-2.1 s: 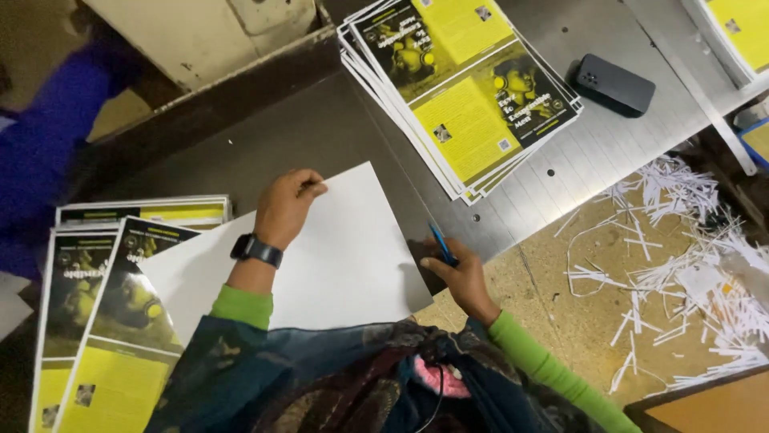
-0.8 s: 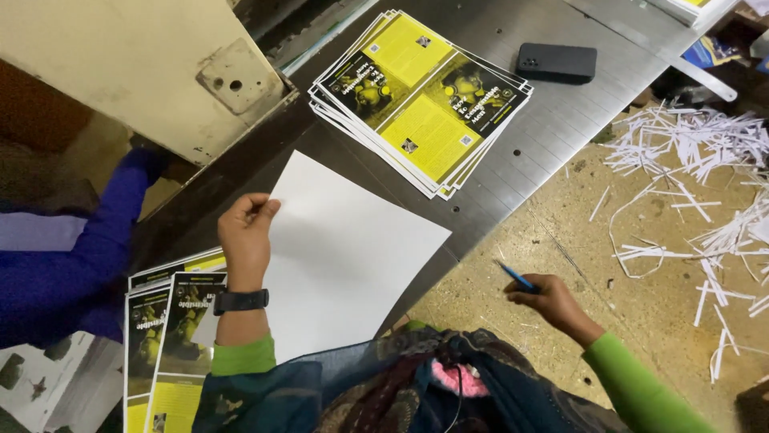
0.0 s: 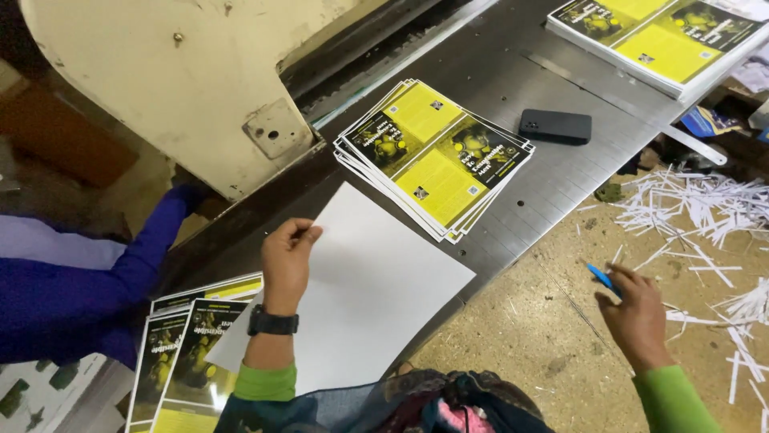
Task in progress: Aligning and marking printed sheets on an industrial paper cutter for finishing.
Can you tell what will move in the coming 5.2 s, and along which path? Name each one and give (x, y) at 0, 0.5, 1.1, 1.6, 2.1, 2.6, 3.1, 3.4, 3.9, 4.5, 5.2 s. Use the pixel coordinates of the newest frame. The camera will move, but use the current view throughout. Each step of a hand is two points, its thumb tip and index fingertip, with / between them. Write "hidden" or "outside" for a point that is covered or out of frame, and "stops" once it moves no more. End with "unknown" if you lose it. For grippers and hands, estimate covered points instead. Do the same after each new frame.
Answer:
blue utility knife: (603, 279) (478, 256) (543, 269) (544, 272) (542, 263) (547, 271) (548, 259) (572, 263) (578, 266) (375, 179) (347, 217)
yellow and black printed sheet with white back: (348, 295) (367, 300) (419, 294) (416, 288) (396, 286) (337, 248) (366, 225) (416, 221) (417, 226) (301, 294) (321, 295)
left hand: (319, 228)/(316, 228) (388, 238)/(385, 230) (320, 313)/(310, 308) (317, 310)/(312, 300) (297, 307)/(289, 296) (257, 313)/(247, 309) (264, 310)/(259, 303) (285, 309)/(289, 296) (288, 307)/(293, 290) (335, 316)/(337, 283) (345, 263)/(336, 243)
right hand: (589, 293)/(599, 273) (439, 274)/(454, 267) (509, 282)/(518, 282) (516, 281)/(518, 284) (516, 266)/(516, 271) (518, 279)/(511, 279) (509, 265)/(519, 264) (527, 262)/(540, 260) (535, 263)/(547, 263) (363, 207)/(366, 192) (348, 227)/(350, 216)

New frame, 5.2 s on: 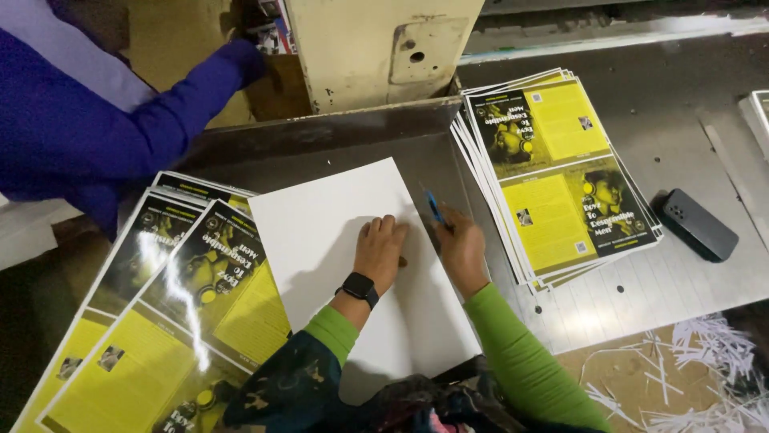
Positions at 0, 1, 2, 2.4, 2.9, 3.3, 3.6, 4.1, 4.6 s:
blue utility knife: (437, 210) (417, 203) (448, 270) (464, 304) (486, 354) (509, 402) (538, 383) (499, 233) (532, 367)
yellow and black printed sheet with white back: (361, 277) (356, 268) (352, 270) (350, 269) (352, 264) (349, 265) (356, 264) (398, 296) (366, 289)
left hand: (403, 256)/(404, 227) (398, 251)/(398, 211) (419, 267)/(399, 208) (421, 269)/(399, 209) (421, 270)/(400, 210) (417, 269)/(398, 207) (364, 194)/(347, 163) (397, 200)/(393, 199) (312, 170)/(308, 168)
right hand: (434, 224)/(440, 210) (419, 217)/(415, 202) (452, 285)/(444, 266) (469, 319)/(460, 302) (491, 371)/(484, 354) (517, 422)/(506, 395) (537, 402)/(535, 393) (469, 247)/(478, 241) (516, 380)/(514, 378)

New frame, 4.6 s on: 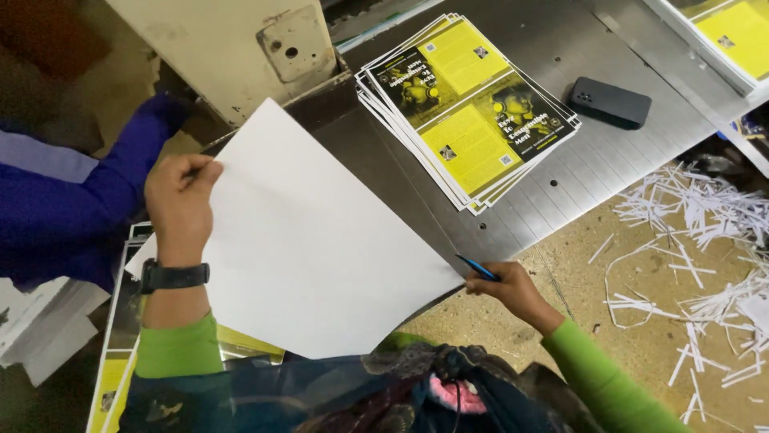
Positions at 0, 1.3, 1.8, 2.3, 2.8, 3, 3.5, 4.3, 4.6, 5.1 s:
blue utility knife: (479, 269) (447, 251) (548, 237) (558, 247) (606, 254) (603, 265) (618, 263) (575, 279) (606, 196) (576, 144)
yellow and black printed sheet with white back: (300, 247) (309, 230) (452, 156) (466, 164) (418, 153) (408, 145) (434, 171) (491, 185) (524, 108) (468, 103)
yellow and black printed sheet with white back: (135, 361) (135, 361) (135, 361) (135, 361) (135, 361) (135, 361) (135, 361) (135, 361) (211, 345) (215, 352)
left hand: (217, 165)/(212, 164) (69, 144)/(92, 116) (326, 225)/(340, 209) (416, 252)/(408, 238) (385, 232)/(378, 220) (377, 232)/(369, 220) (383, 245)/(385, 247) (377, 277)/(376, 266) (295, 305)/(279, 294) (292, 334)/(271, 310)
right hand: (469, 285)/(469, 284) (415, 273)/(413, 273) (505, 235)/(510, 236) (514, 238)/(523, 241) (573, 240)/(556, 242) (583, 275)/(606, 239) (574, 267)/(571, 254) (534, 270)/(542, 277) (565, 195)/(572, 201) (543, 156)/(558, 156)

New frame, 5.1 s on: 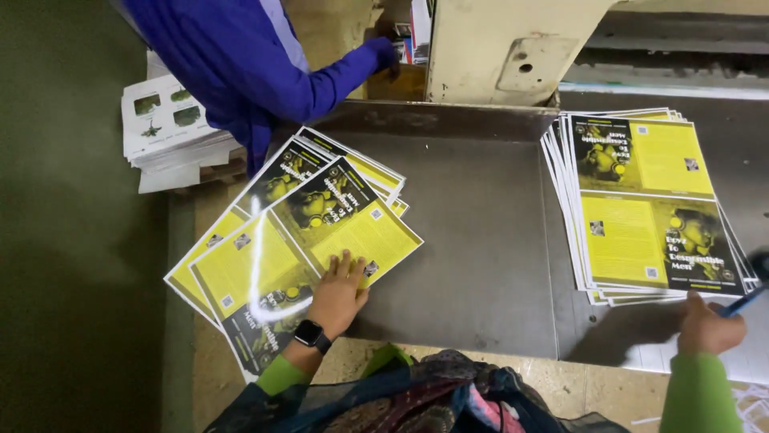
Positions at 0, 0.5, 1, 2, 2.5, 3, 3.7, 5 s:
blue utility knife: (739, 303) (513, 286) (563, 320) (629, 342) (627, 343) (559, 312) (585, 336) (621, 346)
yellow and black printed sheet with white back: (300, 259) (373, 281) (413, 281) (484, 268) (495, 253) (462, 205) (488, 224) (493, 231)
left hand: (367, 287)/(363, 257) (422, 346)/(433, 316) (339, 272)/(314, 237) (383, 270)/(382, 248) (385, 285)/(384, 262) (380, 258)/(351, 271) (371, 234)/(352, 268) (368, 244)/(370, 234)
right hand: (691, 292)/(707, 302) (491, 297)/(479, 295) (524, 322)/(528, 312) (583, 336)/(586, 330) (578, 332)/(580, 326) (518, 303)/(527, 304) (541, 323)/(546, 321) (574, 329)/(583, 329)

